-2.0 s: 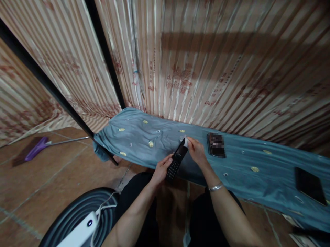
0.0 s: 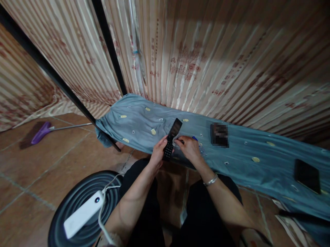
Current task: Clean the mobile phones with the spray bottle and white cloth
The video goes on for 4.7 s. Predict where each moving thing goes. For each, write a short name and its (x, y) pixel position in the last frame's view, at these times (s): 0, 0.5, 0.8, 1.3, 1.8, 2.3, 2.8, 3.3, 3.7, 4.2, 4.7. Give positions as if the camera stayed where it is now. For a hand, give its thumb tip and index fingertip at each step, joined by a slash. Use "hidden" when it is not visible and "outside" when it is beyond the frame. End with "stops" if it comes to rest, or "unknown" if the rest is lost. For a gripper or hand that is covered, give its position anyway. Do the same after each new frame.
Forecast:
black flip phone: (171, 138) (174, 138) (176, 141) (174, 145) (173, 140) (178, 143) (178, 142) (175, 139) (172, 138) (169, 136) (173, 138)
small white cloth: (174, 142) (174, 140) (179, 137) (177, 130) (170, 139) (184, 128) (190, 130) (182, 135) (177, 141) (171, 156) (181, 151)
left hand: (169, 139)/(169, 136) (172, 141)/(171, 137) (174, 141)/(173, 138) (170, 139)/(174, 139) (167, 138)/(172, 139) (175, 142)/(176, 141) (173, 141)/(175, 140) (169, 139)/(172, 137) (167, 138)/(169, 135) (165, 137)/(166, 133) (165, 136)/(170, 134)
right hand: (176, 140)/(176, 142) (175, 139)/(175, 142) (179, 136)/(177, 139) (179, 136)/(174, 130) (173, 144)/(166, 138) (187, 130)/(182, 125) (190, 128)/(187, 128) (183, 132)/(181, 137) (178, 140)/(177, 145) (172, 153)/(170, 158) (183, 149)/(178, 148)

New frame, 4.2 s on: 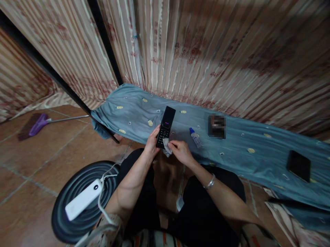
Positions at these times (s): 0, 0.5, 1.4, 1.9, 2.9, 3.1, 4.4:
black flip phone: (166, 127) (169, 129) (169, 128) (174, 130) stops
small white cloth: (167, 147) (177, 142) (169, 144) (168, 142) (170, 141) (172, 142) (173, 140)
left hand: (160, 128)/(162, 124) (161, 127)/(166, 125) (164, 128)/(167, 124) (168, 132)/(171, 127) stops
right hand: (168, 144)/(166, 148) (178, 140)/(174, 139) (173, 148)/(166, 144) (171, 146)/(163, 143) (175, 146)/(167, 141) (177, 147)/(169, 142) (177, 143)/(169, 138)

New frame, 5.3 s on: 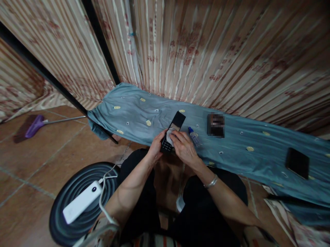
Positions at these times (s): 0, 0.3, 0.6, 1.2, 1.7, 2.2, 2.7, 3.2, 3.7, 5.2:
black flip phone: (172, 130) (173, 130) (173, 131) (174, 130) (172, 129) (179, 134) (178, 140) (178, 135) (176, 132) (164, 127)
small white cloth: (170, 136) (166, 139) (167, 138) (171, 136) (172, 141) (174, 132) (185, 122) (194, 122) (187, 125) (168, 146)
left hand: (166, 131)/(169, 129) (163, 130)/(169, 129) (165, 130)/(170, 129) (165, 130)/(171, 128) (161, 127)/(169, 127) (169, 129)/(175, 129) (175, 133)/(178, 134) (173, 133)/(175, 132) (171, 132)/(173, 130) (160, 128)/(162, 122)
right hand: (173, 140)/(167, 135) (170, 144)/(163, 137) (171, 142)/(165, 136) (176, 140)/(169, 132) (175, 145)/(168, 138) (179, 139)/(172, 130) (188, 126)/(184, 118) (193, 119)/(190, 122) (187, 121)/(185, 124) (169, 146)/(167, 145)

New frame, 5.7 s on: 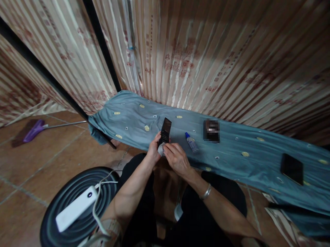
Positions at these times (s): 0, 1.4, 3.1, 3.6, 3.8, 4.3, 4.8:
black flip phone: (164, 134) (173, 138) (171, 136) (168, 135) (168, 135) (165, 135) (168, 136)
small white cloth: (161, 149) (170, 131) (180, 132) (174, 137) (173, 139) (167, 150) (181, 137)
left hand: (162, 135)/(163, 129) (173, 140)/(171, 135) (166, 137)/(168, 132) (163, 135)/(165, 131) (163, 135)/(164, 130) (156, 132)/(162, 130) (158, 133)/(165, 131)
right hand: (165, 152)/(160, 147) (173, 138)/(168, 129) (179, 133)/(179, 139) (173, 136)/(174, 144) (172, 138)/(174, 147) (168, 150)/(172, 158) (183, 136)/(182, 140)

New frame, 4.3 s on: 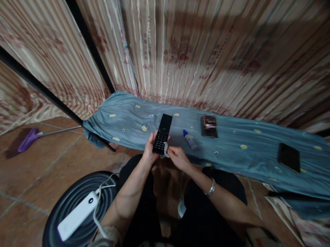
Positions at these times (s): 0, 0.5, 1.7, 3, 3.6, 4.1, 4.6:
black flip phone: (162, 134) (166, 135) (174, 140) (166, 143) (170, 145) (179, 144) (180, 143)
small white cloth: (166, 150) (178, 135) (191, 126) (181, 133) (173, 140) (181, 137) (184, 134)
left hand: (153, 132)/(160, 129) (156, 133)/(162, 130) (167, 139)/(172, 138) (166, 134)/(168, 135) (178, 148)/(175, 145) (185, 151)/(181, 140) (178, 130)/(184, 136)
right hand: (166, 149)/(171, 157) (180, 134)/(180, 138) (191, 125)/(190, 126) (184, 131)/(180, 131) (175, 137)/(170, 135) (183, 135)/(178, 136) (188, 132)/(184, 130)

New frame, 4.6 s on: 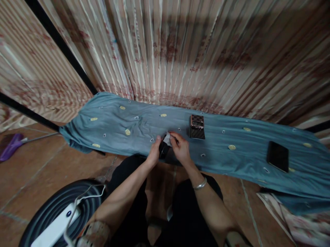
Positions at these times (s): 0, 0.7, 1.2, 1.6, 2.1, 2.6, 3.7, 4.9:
black flip phone: (163, 149) (158, 146) (141, 140) (139, 142) (147, 142) (148, 143) (159, 158) (151, 142)
small white cloth: (168, 139) (161, 136) (142, 146) (150, 147) (144, 150) (159, 150) (162, 146) (166, 153)
left hand: (161, 135)/(168, 140) (156, 139)/(160, 137) (135, 133)/(142, 139) (132, 135)/(139, 134) (143, 137)/(150, 136) (143, 134)/(149, 136) (164, 148)/(165, 148) (144, 134)/(153, 133)
right hand: (171, 137)/(168, 134) (160, 140)/(157, 132) (145, 153)/(138, 140) (152, 151)/(146, 143) (148, 156)/(143, 150) (158, 148)/(155, 147) (162, 144)/(158, 146) (164, 150)/(164, 154)

